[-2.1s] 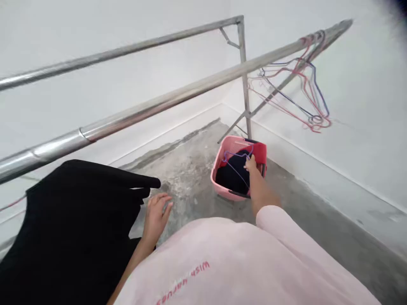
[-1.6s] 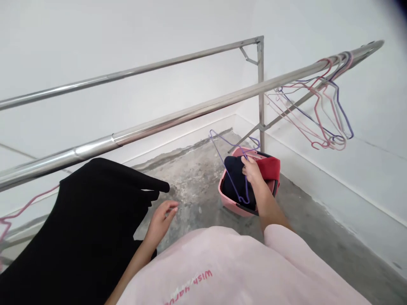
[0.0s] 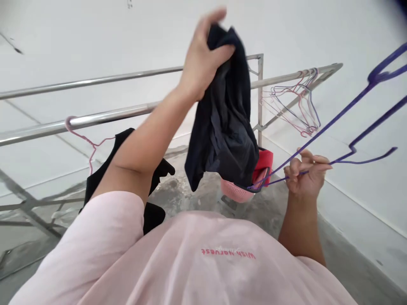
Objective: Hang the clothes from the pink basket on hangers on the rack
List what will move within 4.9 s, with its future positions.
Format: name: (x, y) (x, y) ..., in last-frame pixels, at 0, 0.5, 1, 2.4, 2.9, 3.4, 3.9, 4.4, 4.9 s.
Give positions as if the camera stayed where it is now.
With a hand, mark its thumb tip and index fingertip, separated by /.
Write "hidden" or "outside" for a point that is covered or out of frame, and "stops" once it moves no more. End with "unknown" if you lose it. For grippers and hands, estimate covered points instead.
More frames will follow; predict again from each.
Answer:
purple hanger: (340, 140) (248, 136) (184, 129) (166, 140) (166, 140) (166, 140) (166, 140) (166, 140) (175, 145)
navy jacket: (224, 123) (209, 181) (183, 184) (286, 149) (264, 184) (217, 181) (198, 180) (222, 178) (205, 157)
left hand: (218, 52)/(226, 57) (200, 163)/(199, 162) (144, 214)/(167, 196) (234, 97)/(239, 92) (214, 134)/(220, 134) (196, 149)/(198, 151) (194, 155)/(197, 155) (143, 127)/(146, 120) (170, 113)/(171, 114)
right hand: (321, 161)/(308, 160) (240, 133)/(241, 141) (178, 118)/(179, 119) unknown

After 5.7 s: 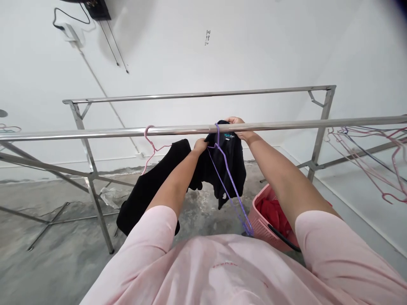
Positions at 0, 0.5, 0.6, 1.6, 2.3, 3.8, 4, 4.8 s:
purple hanger: (224, 169) (219, 166) (218, 165) (264, 174) (227, 182) (235, 165) stops
navy jacket: (223, 165) (222, 176) (225, 168) (234, 191) (238, 183) (243, 187) (240, 190) (243, 194)
right hand: (222, 126)/(223, 125) (245, 142)/(243, 138) (253, 137)/(252, 135) (240, 139)/(241, 139) (262, 152)/(257, 144) (285, 163)/(286, 166) (281, 173)/(282, 175) (292, 176)/(300, 180)

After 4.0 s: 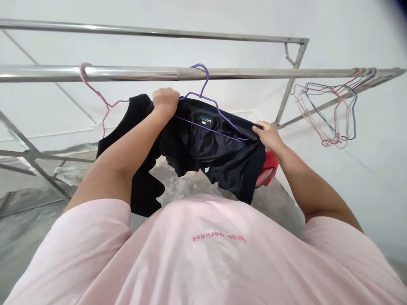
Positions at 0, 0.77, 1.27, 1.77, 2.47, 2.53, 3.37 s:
purple hanger: (207, 113) (207, 115) (197, 112) (203, 100) stops
navy jacket: (215, 148) (217, 150) (205, 155) (212, 145) (214, 149) (215, 148) (216, 143)
left hand: (171, 98)/(174, 99) (172, 98)/(170, 101) (174, 107)/(178, 105) unknown
right hand: (251, 127)/(251, 130) (260, 125)/(266, 128) (206, 148)/(211, 149) (227, 127)/(228, 128) (219, 128)/(218, 114) (219, 127)/(217, 114) (227, 123)/(224, 114)

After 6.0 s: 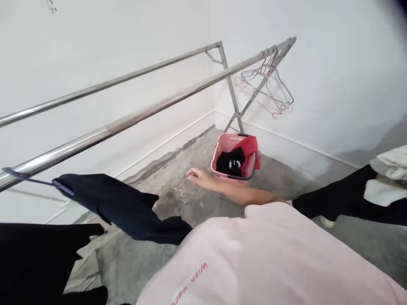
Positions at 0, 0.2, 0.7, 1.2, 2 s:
light pink hanger: hidden hidden (260, 85) (263, 96) (225, 156)
right hand: (188, 176)/(187, 174) (234, 120)/(233, 117) (266, 78)/(262, 81) (263, 76)/(256, 80) (217, 161)/(219, 162)

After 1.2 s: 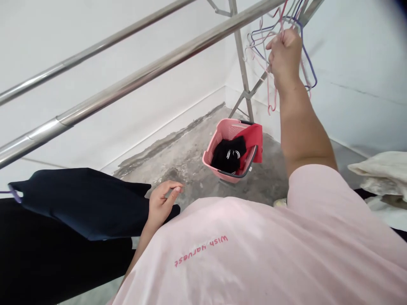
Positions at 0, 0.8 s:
light pink hanger: (273, 72) (223, 145)
left hand: (179, 186)/(183, 188) (177, 200)/(179, 202)
right hand: (278, 37)/(267, 45) (213, 150)/(216, 150)

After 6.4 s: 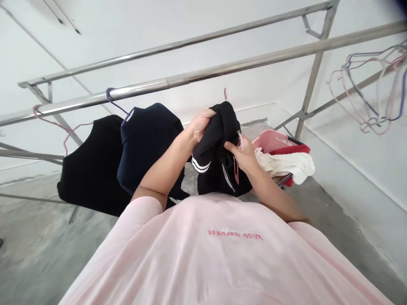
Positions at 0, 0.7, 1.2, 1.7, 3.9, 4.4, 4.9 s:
black cardigan with white stripes: (218, 152) (233, 155) (222, 154) (209, 158) (212, 164) (217, 164) (224, 165)
light pink hanger: (235, 144) (235, 164) (275, 138) (268, 144) (265, 149) (243, 172) (250, 158)
left hand: (219, 101)/(226, 105) (228, 171)/(226, 162) (172, 116)/(180, 122) (221, 106)/(215, 120) (217, 127)/(214, 129) (232, 147)/(227, 148) (229, 151)/(224, 152)
right hand: (223, 142)/(227, 135) (248, 121)/(246, 134) (274, 128)/(274, 135) (266, 148)/(258, 147) (269, 151)/(265, 157) (246, 166)/(248, 175) (241, 147)/(243, 158)

